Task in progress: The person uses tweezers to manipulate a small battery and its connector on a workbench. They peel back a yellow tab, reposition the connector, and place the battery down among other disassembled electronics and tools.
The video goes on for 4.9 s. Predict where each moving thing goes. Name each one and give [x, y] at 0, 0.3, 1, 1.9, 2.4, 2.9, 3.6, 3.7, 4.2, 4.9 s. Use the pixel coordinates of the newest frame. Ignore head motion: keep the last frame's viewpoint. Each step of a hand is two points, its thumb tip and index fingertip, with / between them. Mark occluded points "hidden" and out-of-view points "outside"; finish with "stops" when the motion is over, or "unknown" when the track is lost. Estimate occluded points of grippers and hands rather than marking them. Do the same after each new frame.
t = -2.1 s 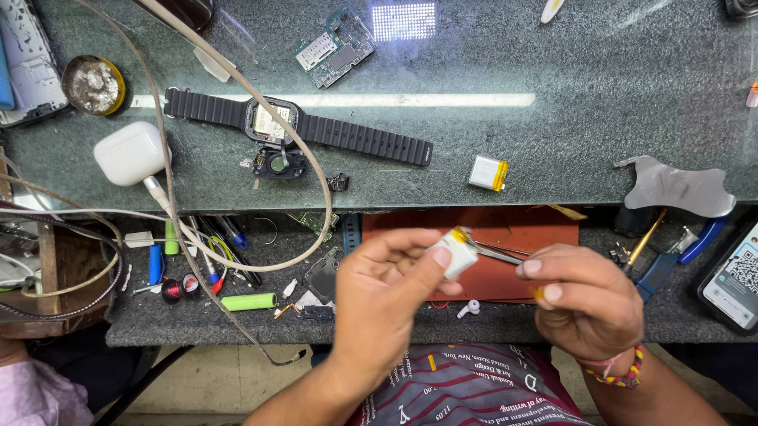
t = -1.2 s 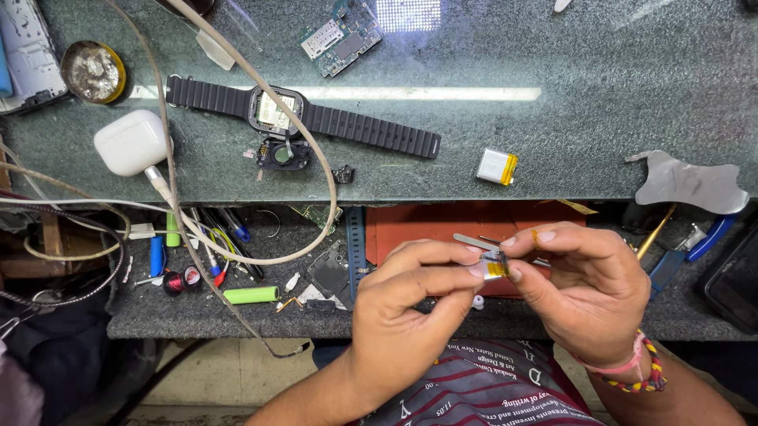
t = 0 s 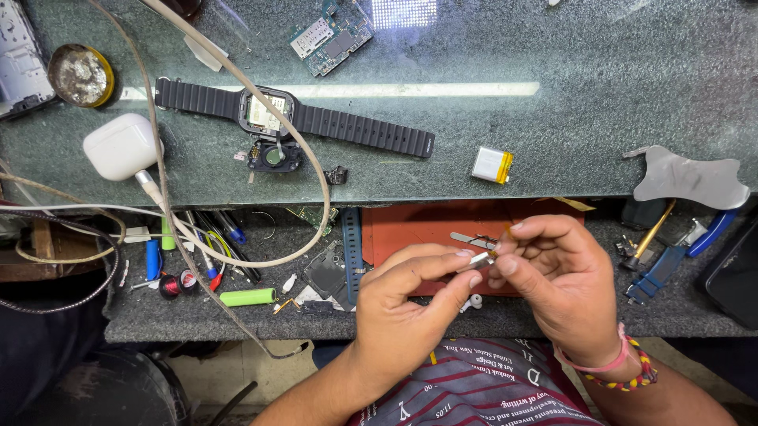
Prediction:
small silver battery with yellow tape and wire leads: [480, 259] [480, 259] [488, 262] [470, 248] [466, 254] [467, 266] [408, 202] [386, 181] [385, 168] [387, 167]
small scrap of yellow tape: [512, 225] [508, 225] [524, 231] [516, 196] [515, 206] [504, 216] [507, 198] [502, 208] [514, 187] [505, 110]
left hand: [472, 280]/[466, 259] [470, 281]/[467, 253] [478, 286]/[477, 265] [460, 279]/[459, 261] [471, 274]/[471, 246] [465, 285]/[473, 267] [391, 228]/[408, 214] [379, 205]/[393, 186] [392, 198]/[393, 174] [394, 192]/[393, 175]
right hand: [510, 262]/[517, 232] [517, 252]/[519, 227] [512, 266]/[533, 236] [494, 232]/[524, 211] [494, 250]/[524, 218] [486, 264]/[507, 218] [499, 238]/[510, 205] [502, 234]/[509, 212] [509, 218]/[526, 194] [485, 178]/[516, 123]

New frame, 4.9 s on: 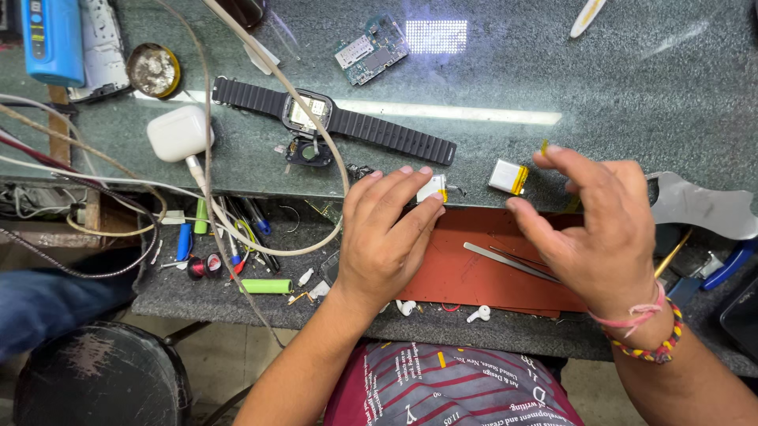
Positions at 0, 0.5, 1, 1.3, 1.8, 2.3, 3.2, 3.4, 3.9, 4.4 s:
small silver battery with yellow tape and wire leads: [432, 189] [434, 190] [436, 191] [438, 190] [429, 194] [435, 194] [449, 192] [453, 191] [459, 191] [459, 193]
small scrap of yellow tape: [545, 148] [556, 118] [571, 181] [581, 218] hidden hidden [499, 268] [499, 268] [499, 268] [498, 253]
left hand: [436, 213]/[438, 197] [434, 213]/[438, 199] [435, 215]/[440, 201] [440, 209]/[431, 185] [428, 218]/[426, 203] [425, 220]/[432, 203] [442, 217]/[446, 203] [441, 215]/[450, 201] [439, 220]/[455, 203] [441, 217]/[456, 203]
right hand: [521, 208]/[557, 160] [542, 164]/[564, 117] [595, 173]/[633, 139] [582, 222]/[604, 221] [550, 235]/[560, 227] [530, 284]/[522, 265] [531, 283]/[531, 256] [538, 282]/[538, 261] [540, 279]/[544, 267] [538, 277]/[532, 254]

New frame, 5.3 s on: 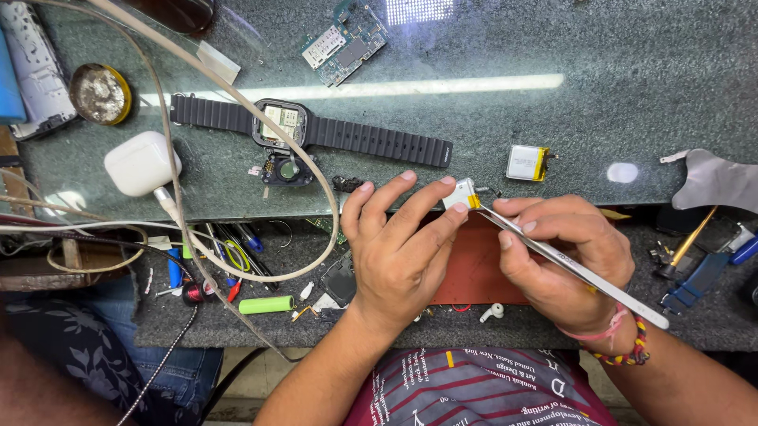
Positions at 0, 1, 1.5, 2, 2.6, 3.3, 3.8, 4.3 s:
flat steel tweezers: [571, 266] [563, 271] [563, 270] [549, 278] [560, 276] [529, 282] stops
small scrap of yellow tape: [591, 289] [572, 293] [573, 292] [571, 293] [568, 294] hidden hidden hidden
right hand: [502, 233]/[533, 221] [502, 229]/[521, 225] [501, 232]/[523, 230] [490, 243]/[511, 239] [501, 236]/[526, 239] [484, 244]/[500, 242] [482, 237]/[491, 243] [485, 235]/[488, 240]

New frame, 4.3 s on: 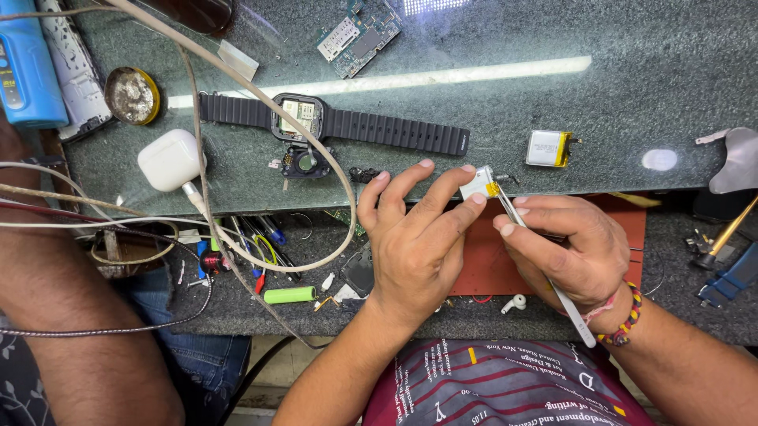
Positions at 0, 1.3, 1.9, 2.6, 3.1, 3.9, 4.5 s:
flat steel tweezers: [546, 269] [535, 253] [542, 251] [539, 252] [525, 229] [549, 254] [535, 245]
small scrap of yellow tape: hidden [527, 282] [534, 277] [527, 275] [493, 253] [512, 275] [501, 268]
left hand: [463, 218]/[480, 202] [471, 212]/[487, 196] [463, 213]/[478, 200] [473, 203]/[447, 184] [472, 204]/[446, 186] [469, 213]/[472, 207] [465, 218]/[471, 216]
right hand: [502, 226]/[504, 231] [489, 210]/[511, 216] [494, 206]/[519, 217] [484, 205]/[521, 217] [486, 192]/[520, 207] [496, 212]/[541, 230] [481, 212]/[527, 225]

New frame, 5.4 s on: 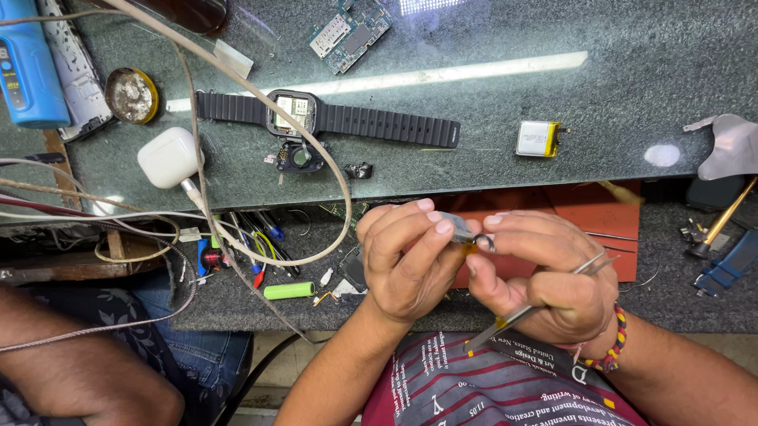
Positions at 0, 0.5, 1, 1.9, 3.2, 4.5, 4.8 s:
small silver battery with yellow tape and wire leads: [457, 228] [463, 233] [466, 230] [472, 237] [466, 223] stops
flat steel tweezers: [531, 305] [530, 296] [541, 287] [555, 291] [557, 276] [538, 274] [555, 268]
small scrap of yellow tape: [500, 322] [495, 313] [511, 312] [528, 318] [532, 303] hidden [533, 303]
left hand: [472, 230]/[448, 225] [463, 234]/[455, 224] [465, 226]/[458, 219] [471, 247]/[472, 245] [475, 259]/[455, 214] [470, 246]/[463, 214] [465, 241]/[459, 198]
right hand: [468, 259]/[527, 279] [462, 255]/[518, 276] [478, 236]/[532, 253] [485, 254]/[548, 272] [484, 238]/[546, 248] [478, 240]/[522, 251] [497, 234]/[551, 238]

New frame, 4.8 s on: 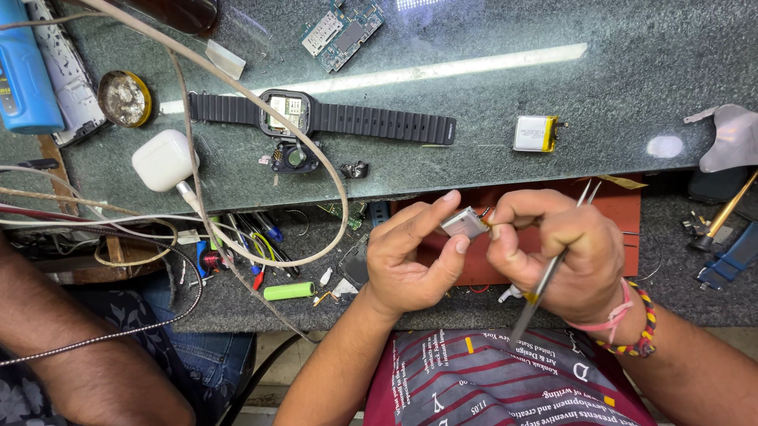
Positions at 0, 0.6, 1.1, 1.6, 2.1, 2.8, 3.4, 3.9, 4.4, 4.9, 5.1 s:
small silver battery with yellow tape and wire leads: [465, 224] [456, 229] [459, 239] [461, 242] [465, 247] [438, 298] [459, 350] [476, 359] [481, 361] [493, 335] [494, 329]
flat steel tweezers: [553, 263] [550, 283] [558, 277] [568, 275] [570, 281] [526, 332] [544, 366] [563, 363] [575, 363] [585, 335] [590, 334]
small scrap of yellow tape: [532, 298] [525, 314] [546, 308] [568, 288] [571, 291] [518, 358] [542, 400] [571, 379] [573, 357] [587, 327] [593, 325]
left hand: [462, 238]/[455, 195] [460, 238]/[452, 219] [472, 244]/[470, 229] [470, 246]/[472, 236] [474, 252]/[474, 242] [451, 306]/[448, 287] [468, 363]/[468, 343] [479, 372]/[482, 356] [480, 375]/[480, 363] [493, 355]/[490, 344] [495, 343]/[492, 337]
right hand: [495, 230]/[548, 233] [477, 252]/[541, 251] [495, 247]/[551, 246] [500, 240]/[549, 228] [502, 243]/[551, 231] [467, 304]/[520, 303] [492, 355]/[534, 348] [500, 353]/[535, 335] [501, 347]/[531, 326] [513, 323]/[534, 305] [514, 319]/[537, 304]

